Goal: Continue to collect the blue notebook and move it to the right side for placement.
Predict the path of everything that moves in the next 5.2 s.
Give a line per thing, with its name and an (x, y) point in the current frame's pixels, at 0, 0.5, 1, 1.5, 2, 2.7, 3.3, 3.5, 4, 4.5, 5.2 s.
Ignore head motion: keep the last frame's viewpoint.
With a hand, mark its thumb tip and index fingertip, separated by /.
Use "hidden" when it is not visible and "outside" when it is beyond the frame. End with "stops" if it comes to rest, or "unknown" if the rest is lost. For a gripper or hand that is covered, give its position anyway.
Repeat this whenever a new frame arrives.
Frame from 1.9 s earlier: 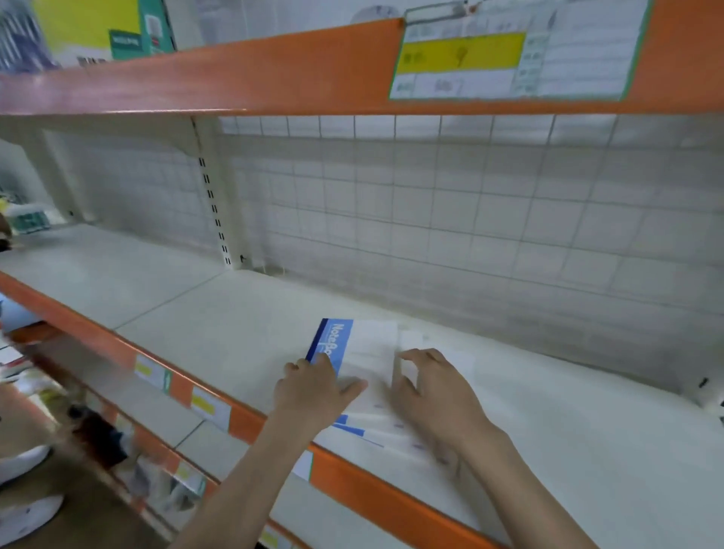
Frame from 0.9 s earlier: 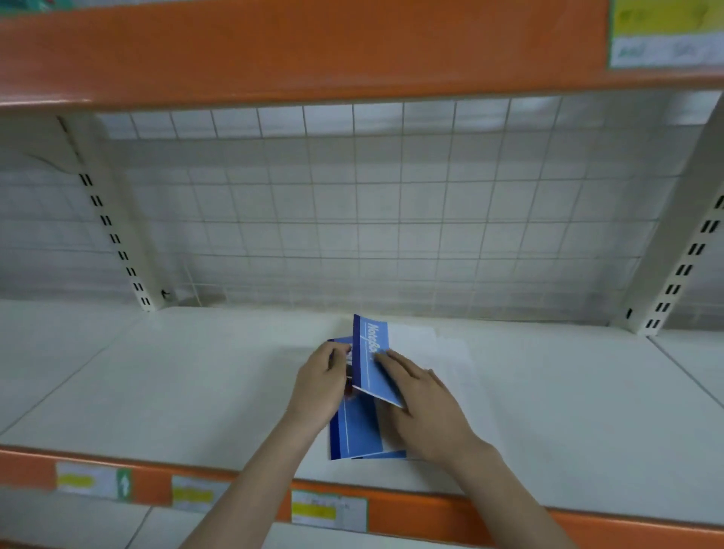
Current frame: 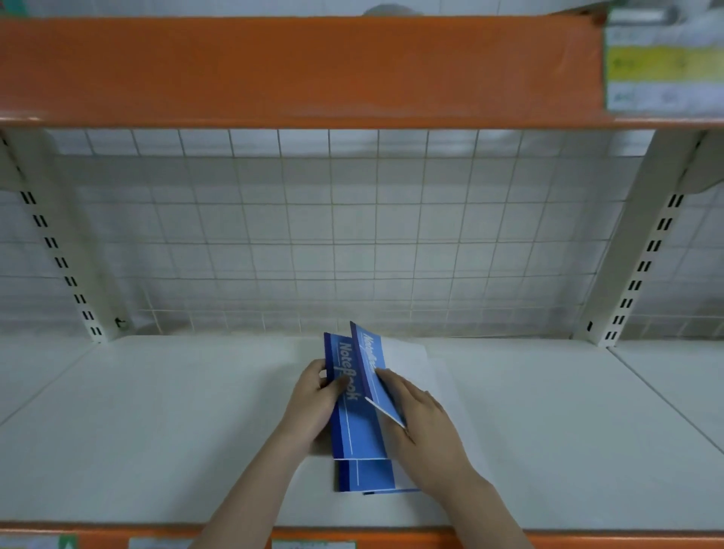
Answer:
bunch of blue and white notebooks: (387, 379) (387, 382) (387, 378) (378, 380) (408, 360) (396, 394) (390, 351) (383, 376) (379, 380) (382, 372) (443, 377)
left hand: (348, 373)/(345, 363) (339, 360)/(356, 357) (357, 390)/(349, 361) (342, 368)/(334, 348) (385, 398)/(366, 368) (353, 388)/(368, 380) (360, 360)/(354, 340) (351, 344)/(351, 341) (367, 354)/(358, 351) (372, 435)/(368, 395) (436, 437)/(426, 380)
right hand: (380, 405)/(375, 364) (342, 447)/(363, 367) (382, 412)/(373, 363) (377, 411)/(372, 361) (431, 403)/(402, 343) (402, 446)/(375, 381) (416, 357)/(416, 343) (407, 348)/(401, 342) (397, 339)/(398, 349) (382, 427)/(384, 400) (482, 386)/(470, 384)

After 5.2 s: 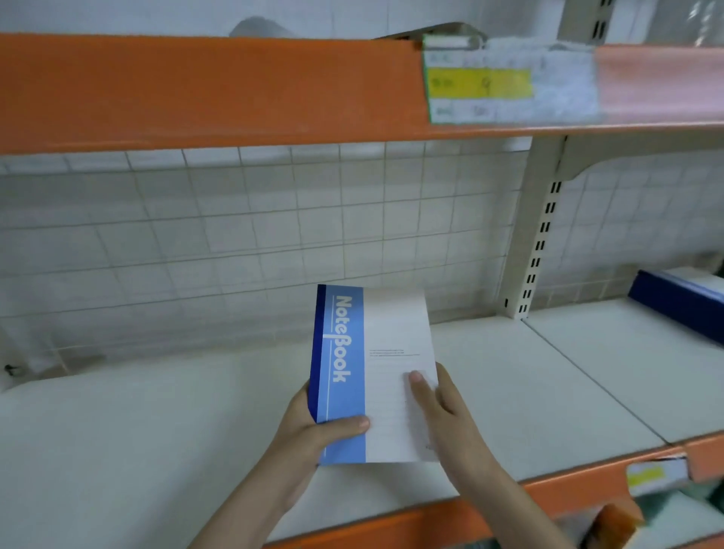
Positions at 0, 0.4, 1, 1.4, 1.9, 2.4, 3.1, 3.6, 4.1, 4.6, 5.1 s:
bunch of blue and white notebooks: (373, 371) (518, 385) outside outside outside outside outside outside (716, 297) outside hidden
stack of blue and white notebooks: (684, 300) (684, 300) (684, 300) (684, 300) (684, 300) (684, 300) (684, 300) (684, 300) (709, 317) outside outside
left hand: (370, 430)/(359, 376) (470, 367)/(489, 375) outside outside outside outside (702, 285)/outside (702, 290)/outside (688, 289)/(693, 295) outside outside
right hand: (410, 373)/(400, 373) (560, 391)/(546, 390) outside outside outside outside outside outside outside/(715, 283) outside outside

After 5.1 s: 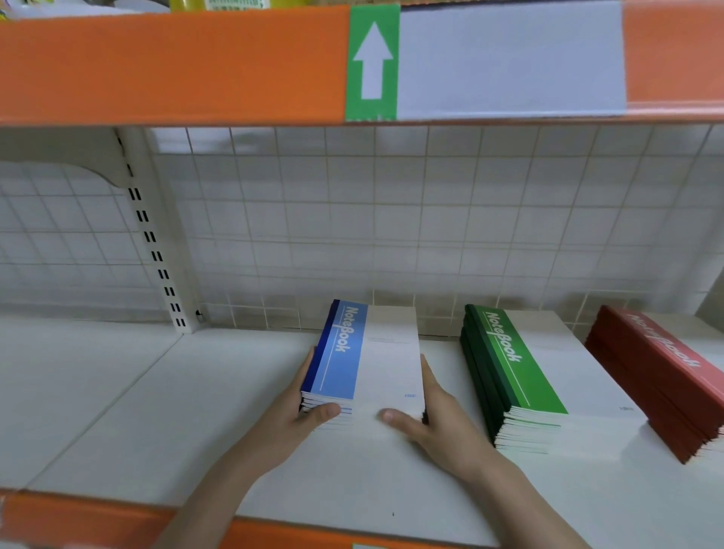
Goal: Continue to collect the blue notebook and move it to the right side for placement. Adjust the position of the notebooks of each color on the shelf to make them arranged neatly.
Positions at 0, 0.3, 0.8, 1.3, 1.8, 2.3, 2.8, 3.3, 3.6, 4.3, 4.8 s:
stack of green and white notebooks: (549, 374) (549, 374) (549, 374) (549, 374) (549, 374) (549, 374) (529, 375) (521, 374) (531, 374) (532, 372) (526, 372)
left hand: (341, 404)/(329, 346) (343, 416)/(329, 350) (337, 412)/(328, 362) (334, 427)/(327, 368) (338, 438)/(329, 362) (376, 363)/(369, 314) (495, 346)/(482, 339) (495, 344)/(486, 348) (528, 346)/(516, 353) (548, 446)/(506, 353) (531, 455)/(499, 357)
right hand: (378, 408)/(393, 351) (379, 410)/(393, 354) (382, 416)/(392, 364) (380, 428)/(395, 363) (385, 441)/(394, 369) (460, 353)/(465, 314) (610, 350)/(597, 351) (575, 358)/(557, 366) (597, 373)/(572, 355) (586, 444)/(581, 370) (583, 453)/(576, 382)

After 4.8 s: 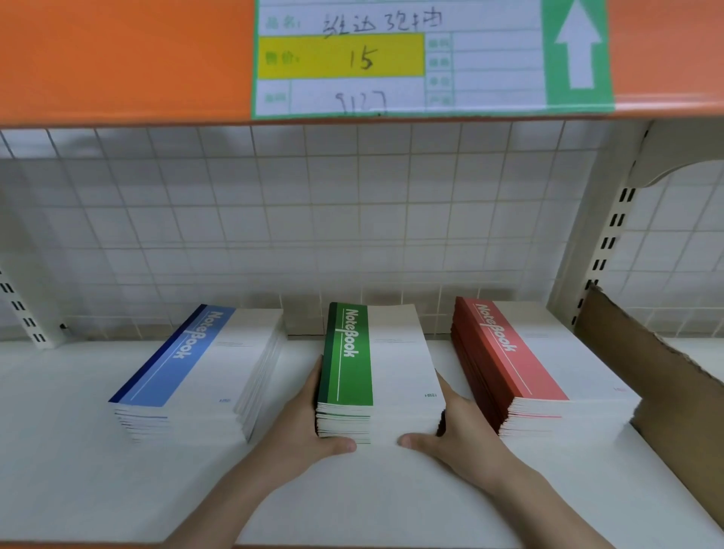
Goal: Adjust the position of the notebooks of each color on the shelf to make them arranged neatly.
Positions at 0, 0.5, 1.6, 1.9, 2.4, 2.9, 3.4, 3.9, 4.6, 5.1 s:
stack of red and white notebooks: (541, 362) (541, 362) (541, 362) (541, 362) (519, 363) (507, 364) (507, 363) (514, 362) stops
left hand: (355, 449)/(337, 354) (353, 403)/(324, 344) (347, 402)/(327, 342) (385, 379)/(379, 316) (532, 370)/(506, 334) (495, 359)/(504, 343) (497, 358)/(503, 349) (535, 414)/(481, 341) (533, 408)/(479, 345) (532, 415)/(481, 350)
right hand: (401, 442)/(403, 373) (396, 407)/(413, 346) (395, 405)/(415, 343) (447, 371)/(456, 315) (598, 348)/(599, 333) (590, 366)/(568, 381) (583, 359)/(560, 364) (566, 416)/(590, 350) (576, 415)/(593, 369) (572, 423)/(590, 375)

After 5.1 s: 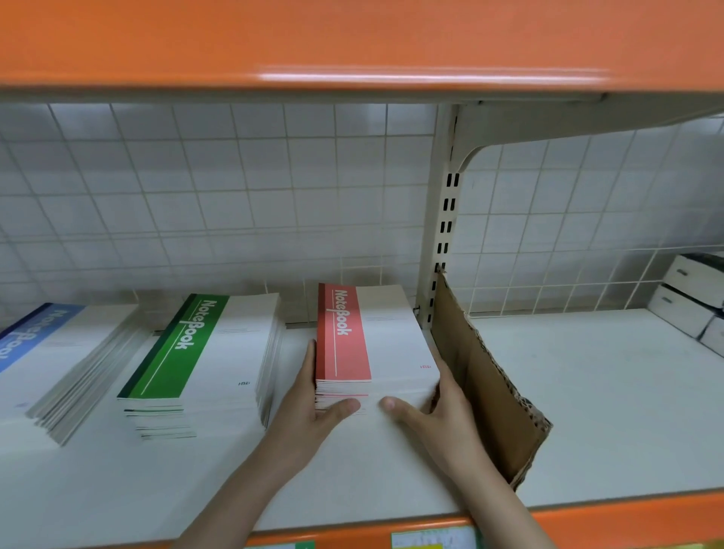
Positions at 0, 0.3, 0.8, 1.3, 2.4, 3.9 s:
left hand: (355, 396)/(320, 335) (347, 393)/(319, 338) (345, 409)/(337, 355) (343, 422)/(335, 354) (335, 374)/(327, 334) (337, 376)/(345, 341)
right hand: (386, 401)/(405, 355) (389, 403)/(402, 363) (391, 410)/(400, 379) (394, 420)/(405, 374) (386, 388)/(405, 336) (394, 371)/(392, 337)

